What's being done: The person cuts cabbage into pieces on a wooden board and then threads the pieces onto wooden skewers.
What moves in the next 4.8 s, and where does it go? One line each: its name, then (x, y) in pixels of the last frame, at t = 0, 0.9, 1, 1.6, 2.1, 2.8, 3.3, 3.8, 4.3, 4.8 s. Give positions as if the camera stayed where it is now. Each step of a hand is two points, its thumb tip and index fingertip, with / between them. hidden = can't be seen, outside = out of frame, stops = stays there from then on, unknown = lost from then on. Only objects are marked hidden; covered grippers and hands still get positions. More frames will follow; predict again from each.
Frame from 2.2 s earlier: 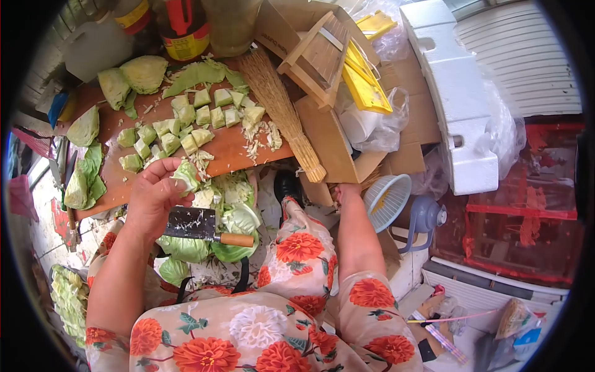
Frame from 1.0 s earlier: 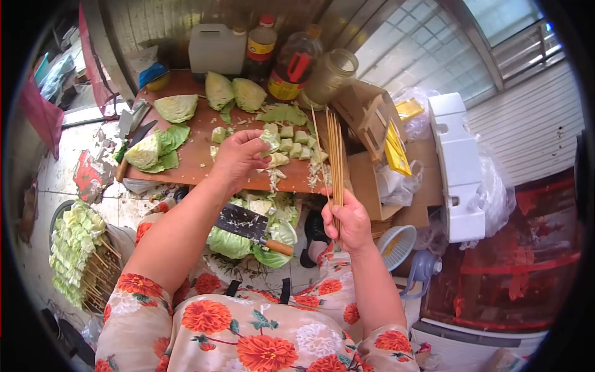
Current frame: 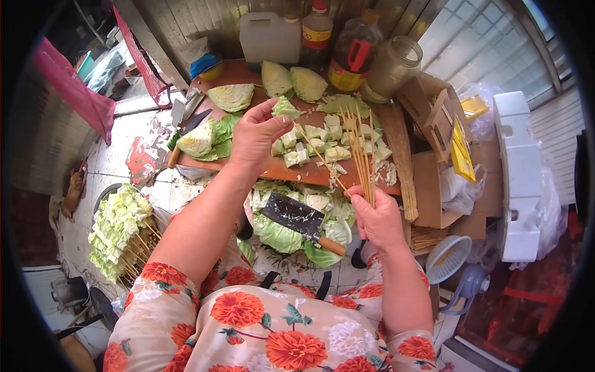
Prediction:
bundle of wooden skewers: (363, 167) (386, 166) (386, 165) (374, 155) (385, 153) (372, 148) (349, 158) (359, 153) (361, 155) (363, 161)
single wooden skewer: (323, 160) (335, 167) (336, 166) (333, 154) (347, 144) (331, 141) (307, 159) (313, 151) (315, 151) (323, 157)
leafy green cabbage piece: (285, 109) (302, 120) (302, 120) (343, 175) (357, 168) (346, 167) (326, 181) (330, 175) (331, 176) (334, 183)
pale cabbage chunk: hidden hidden hidden (278, 147) (278, 147) (278, 152) (272, 115) (279, 100) (288, 97) (307, 103)
left hand: (284, 116)/(280, 101) (300, 131)/(297, 112) (302, 132)/(298, 113) (342, 187)/(342, 168) (269, 128)/(269, 121) (277, 155)/(280, 147) (269, 116)/(268, 111) (273, 105)/(273, 94) (289, 108)/(282, 88) (305, 104)/(300, 91)
right hand: (355, 197)/(349, 195) (357, 202)/(352, 197) (362, 200)/(356, 196) (353, 186)/(351, 189) (368, 179)/(362, 181) (359, 178)/(354, 181) (340, 189)/(336, 193) (343, 188)/(340, 188) (342, 189)/(340, 192) (345, 195)/(342, 196)

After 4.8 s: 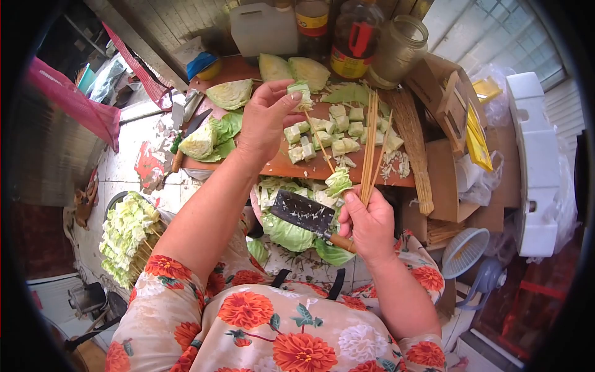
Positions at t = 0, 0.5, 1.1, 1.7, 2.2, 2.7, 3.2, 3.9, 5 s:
bundle of wooden skewers: (369, 156) (373, 160) (384, 157) (390, 152) (384, 151) (382, 153) (361, 161) hidden (382, 161)
single wooden skewer: (324, 153) (329, 156) (345, 152) (351, 139) (344, 137) (341, 143) (318, 159) hidden (340, 153)
leafy green cabbage piece: (338, 182) (341, 184) (350, 177) (358, 168) (354, 169) (353, 173) (333, 186) hidden (350, 183)
pale cabbage chunk: (300, 96) (311, 104) (348, 142) (350, 146) (347, 146) (344, 150) (322, 164) hidden (342, 159)
small pale cabbage chunk: (296, 154) (296, 154) (296, 154) (296, 154) (296, 154) (297, 156) (287, 106) (285, 100) (336, 138)
left hand: (301, 96)/(294, 83) (309, 100)/(304, 92) (344, 136)/(339, 126) (320, 118)/(319, 111) (301, 156)/(290, 154) (301, 166)/(289, 161) (283, 113)/(281, 101) (283, 109)/(278, 97) (322, 150)/(333, 130)
right hand: (350, 195)/(347, 196) (350, 197)/(351, 199) (359, 187)/(358, 190) (369, 180)/(366, 183) (366, 179)/(364, 183) (365, 184)/(361, 187) (346, 197)/(344, 201) unknown

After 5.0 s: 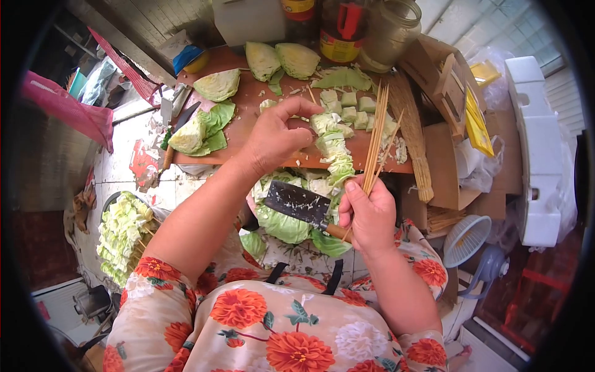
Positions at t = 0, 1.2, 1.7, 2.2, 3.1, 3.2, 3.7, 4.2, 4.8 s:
bundle of wooden skewers: (376, 147) (386, 148) (386, 148) (388, 154) (385, 154) (382, 156) (396, 157) stops
single wooden skewer: (330, 139) (342, 136) (338, 140) (333, 143) (330, 147) (329, 150) (341, 143) (339, 144) (343, 147)
leafy green cabbage piece: (341, 171) (354, 166) (354, 174) (354, 183) (351, 185) (348, 188) (360, 181) (355, 181) (354, 182)
pale cabbage chunk: (332, 146) (345, 145) (343, 151) (340, 157) (338, 160) (335, 164) (347, 156) stops
small pale cabbage chunk: (324, 124) (337, 123) (335, 129) (329, 135) (325, 140) (323, 143) (336, 133) (333, 135) (340, 134)
pale cabbage cube: hidden (302, 142) (303, 88) (286, 82) (295, 87) (295, 88) (297, 85) (310, 86) (332, 106)
left hand: (310, 138)/(321, 115) (302, 154)/(294, 143) (302, 96)/(301, 81) (280, 87)/(281, 73) (290, 89)/(288, 78) (290, 88)/(289, 78) (295, 87)/(293, 76) (311, 95)/(305, 80) (329, 110)/(326, 101)
right hand: (351, 183)/(350, 186) (368, 177)/(365, 180) (368, 187)/(366, 188) (368, 195)/(366, 194) (366, 197)/(364, 197) (363, 200)/(363, 199) (375, 194)/(372, 194) (366, 195)/(365, 196) (365, 197)/(365, 197)

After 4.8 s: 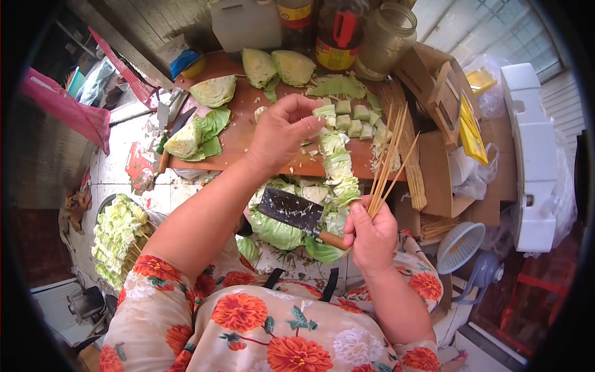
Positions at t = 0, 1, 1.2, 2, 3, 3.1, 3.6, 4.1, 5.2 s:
bundle of wooden skewers: (387, 167) (378, 162) (381, 161) (371, 163) (370, 155) (365, 154) (362, 161) (341, 144) (291, 143)
single wooden skewer: (336, 156) (335, 153) (336, 152) (333, 160) (329, 150) (329, 150) (322, 155) (312, 136) (235, 160)
leafy green cabbage piece: (346, 191) (344, 186) (346, 186) (341, 190) (344, 185) (341, 185) (331, 184) (322, 168) (222, 160)
pale cabbage chunk: (338, 166) (336, 163) (339, 162) (336, 165) (317, 157) (314, 157) (304, 161) (294, 147) hidden
small pale cabbage chunk: (333, 143) (332, 141) (333, 140) (330, 143) (322, 135) (323, 136) (316, 143) (306, 127) hidden
pale cabbage cube: (324, 115) (323, 116) (323, 116) (323, 128) (313, 113) (313, 113) (306, 123) (293, 107) hidden
left hand: (321, 119)/(319, 110) (322, 127)/(322, 109) (318, 125)/(322, 108) (317, 113)/(315, 109) (301, 80)/(330, 95) (307, 86)/(328, 102) (304, 101)/(322, 116) (262, 92)/(274, 102) (239, 124)/(242, 121)
right hand: (356, 206)/(356, 205) (354, 201)/(354, 201) (356, 200)/(356, 200) (349, 203)/(349, 205) (358, 196)/(354, 195) (349, 194)/(348, 194) (338, 194)/(339, 196) (335, 175)/(329, 180) (286, 168)/(284, 164)

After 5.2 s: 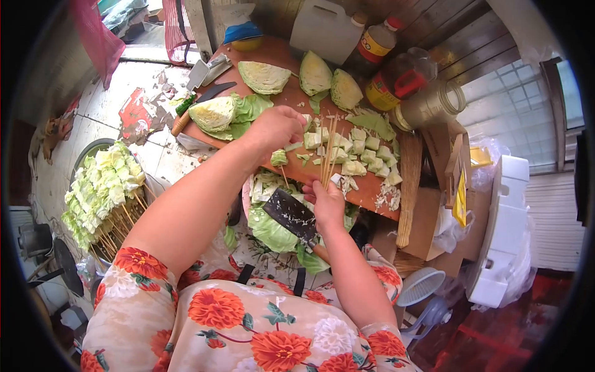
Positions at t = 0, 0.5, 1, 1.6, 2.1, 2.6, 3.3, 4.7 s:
bundle of wooden skewers: (327, 160) (385, 175) (382, 183) (382, 185) (373, 190) (373, 191) (386, 187) (393, 181)
single wooden skewer: (278, 158) (362, 170) stops
single wooden skewer: hidden hidden hidden (369, 177) (356, 181) (356, 182) (374, 180) (371, 169)
leafy green cabbage piece: (278, 157) hidden hidden hidden hidden hidden (320, 163) (320, 163)
light green cabbage chunk: hidden hidden (314, 150) (313, 152) (347, 135) (349, 131) (373, 184) (375, 192)
light green cabbage cube: (303, 121) (303, 121) (303, 121) (303, 121) (303, 121) (303, 121) (303, 121) (309, 133)
left hand: (302, 128)/(303, 126) (322, 141)/(317, 135) (313, 150)/(308, 152) (313, 159)/(308, 146) (346, 144)/(343, 129) (346, 143)/(340, 123) (363, 194)/(366, 178) (311, 133)/(305, 133)
right hand: (315, 181)/(312, 176) (370, 206)/(360, 200) (369, 214)/(359, 207) (369, 214)/(359, 208) (363, 221)/(354, 212) (362, 221)/(353, 213) (372, 207)/(364, 203) (376, 209)/(368, 210)

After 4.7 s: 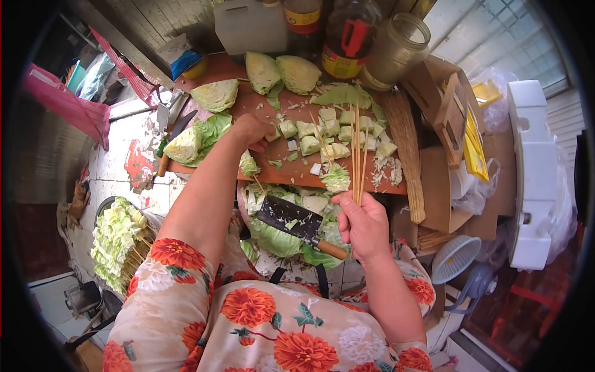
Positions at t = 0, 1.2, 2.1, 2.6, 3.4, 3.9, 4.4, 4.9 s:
bundle of wooden skewers: (358, 158) (339, 163) (350, 163) (365, 159) (367, 161) (347, 165) (350, 165) (373, 160)
single wooden skewer: (325, 153) (300, 158) (314, 159) (338, 157) (337, 154) (319, 161) (320, 161) (341, 156)
light green cabbage chunk: (337, 179) (316, 187) (324, 185) (339, 178) (343, 177) (327, 185) (330, 188) (349, 179)
light green cabbage cube: (271, 132) (274, 98) (297, 104) (338, 157) (339, 156) (322, 166) (324, 170) (345, 163)
small green cabbage cube: (288, 128) (288, 128) hidden hidden (290, 134) (294, 105) (304, 108) (339, 148)
left hand: (273, 131)/(268, 134) (274, 107)/(270, 94) (296, 113)/(291, 96) (327, 152)/(334, 144) (289, 135)/(279, 129) (292, 109)/(292, 101) (300, 114)/(300, 102) (295, 118)/(295, 114)
right hand: (344, 198)/(337, 201) (328, 205)/(320, 212) (332, 206)/(324, 211) (347, 195)/(339, 199) (352, 196)/(343, 200) (336, 204)/(327, 208) (337, 205)/(331, 210) (355, 198)/(348, 202)

